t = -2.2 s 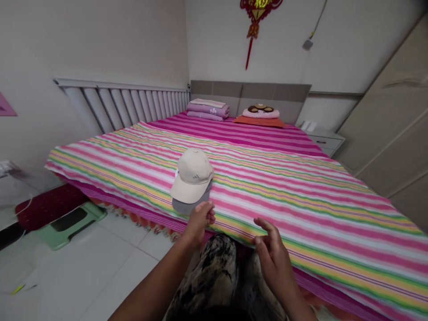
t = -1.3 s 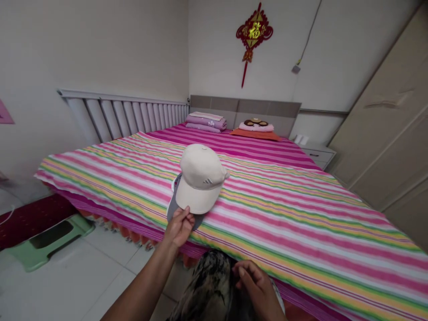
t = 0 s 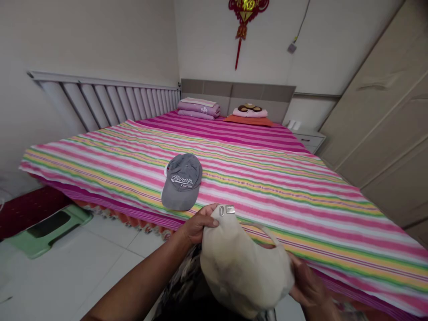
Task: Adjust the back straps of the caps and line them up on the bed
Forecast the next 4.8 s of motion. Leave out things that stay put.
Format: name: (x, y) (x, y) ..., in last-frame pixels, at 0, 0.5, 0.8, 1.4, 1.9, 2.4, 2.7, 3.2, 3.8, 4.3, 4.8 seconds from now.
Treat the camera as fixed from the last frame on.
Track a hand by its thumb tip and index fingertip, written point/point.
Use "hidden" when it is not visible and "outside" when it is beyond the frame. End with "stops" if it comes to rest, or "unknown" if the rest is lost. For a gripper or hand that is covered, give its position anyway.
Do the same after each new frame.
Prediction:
beige baseball cap: (241, 266) (235, 280) (228, 280) (220, 278) (219, 279) (219, 276) (219, 278) (219, 279) (220, 274) (219, 278) (217, 276)
left hand: (219, 224)/(226, 213) (237, 230)/(234, 226) (239, 234)/(241, 223) (232, 240)/(237, 227) (231, 240)/(237, 228) (235, 240)/(241, 228) (237, 243)/(244, 230) (233, 240)/(235, 217) (232, 234)/(229, 204) (234, 241)/(233, 209) (231, 239)/(231, 209)
right hand: (298, 259)/(266, 251) (286, 228)/(275, 233) (266, 232)/(266, 242) (249, 231)/(253, 243) (248, 237)/(253, 249) (248, 242)/(251, 253) (247, 242)/(251, 252) (247, 241)/(247, 244) (246, 237)/(246, 246) (241, 237)/(244, 247) (244, 236)/(245, 241)

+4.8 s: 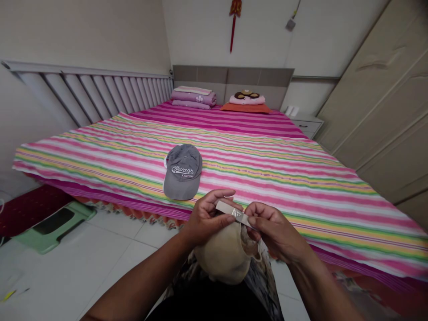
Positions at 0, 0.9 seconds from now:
left hand: (235, 220)/(234, 193) (230, 196)/(233, 202)

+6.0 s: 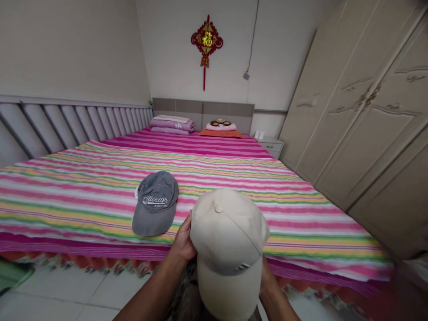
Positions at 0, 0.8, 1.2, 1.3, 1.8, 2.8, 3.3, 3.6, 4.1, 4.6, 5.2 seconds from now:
beige baseball cap: (229, 248) (274, 196) (271, 196) (271, 197) (265, 200) stops
gray cap with white lettering: (156, 202) (156, 202) (156, 202) (156, 202) (156, 202) (154, 203) (154, 197) (203, 251) (222, 267) (218, 268) (211, 296)
left hand: (195, 213)/(207, 212) (212, 236)/(219, 237) (206, 258)/(212, 260) (205, 259)/(212, 262) (189, 247)/(193, 246) (153, 232)/(148, 234) (150, 224)/(147, 214) (185, 320)/(197, 283) (184, 229)/(199, 250) (188, 245)/(199, 233) (194, 251)/(203, 243)
right hand: (252, 244)/(235, 247) (285, 221)/(286, 215) (287, 211)/(284, 210) (287, 213)/(283, 213) (266, 237)/(268, 240) (246, 258)/(251, 262) (219, 255)/(220, 263) (237, 222)/(222, 227) (249, 254)/(244, 259) (257, 258)/(250, 255) (255, 272)/(248, 263)

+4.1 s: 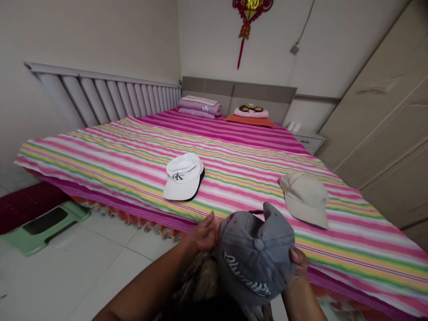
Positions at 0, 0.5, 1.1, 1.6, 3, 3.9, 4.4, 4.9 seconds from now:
gray cap with white lettering: (255, 254) (251, 254) (246, 278) (238, 287) (241, 288) (235, 284) stops
left hand: (214, 209)/(228, 231) (223, 225)/(232, 216) (230, 232)/(237, 227) (236, 230)/(242, 228) (244, 228)/(246, 218) (248, 243)/(247, 239) (248, 245)/(246, 245) (247, 243)/(248, 244)
right hand: (288, 250)/(279, 253) (291, 254)/(281, 250) (291, 268)/(281, 257) (302, 254)/(289, 249) (262, 232)/(260, 242) (253, 232)/(253, 247) (252, 236)/(256, 236) (251, 237)/(253, 234)

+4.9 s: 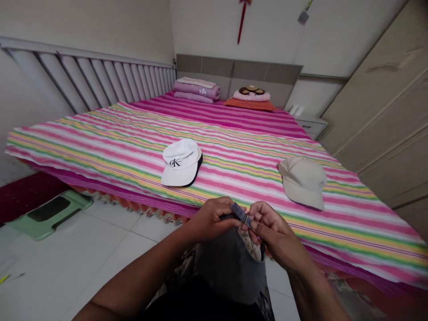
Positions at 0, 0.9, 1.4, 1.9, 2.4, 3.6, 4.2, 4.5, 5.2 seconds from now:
left hand: (244, 224)/(245, 225) (243, 220)/(237, 218) (240, 222)/(239, 214) (243, 223)/(239, 222) (244, 222)/(241, 220) (245, 221)/(242, 223) stops
right hand: (247, 218)/(250, 216) (242, 229)/(242, 215) (245, 222)/(245, 216) (251, 217)/(249, 220) (254, 215)/(252, 220) (247, 224)/(257, 230) (250, 225)/(256, 233) (252, 224)/(255, 232) (248, 220)/(253, 227)

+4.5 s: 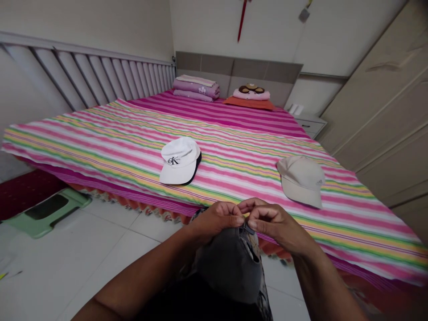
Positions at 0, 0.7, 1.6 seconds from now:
left hand: (245, 220)/(238, 222) (243, 219)/(239, 223) (235, 208)/(235, 215)
right hand: (249, 221)/(252, 229) (245, 218)/(251, 224) (238, 221)/(235, 214)

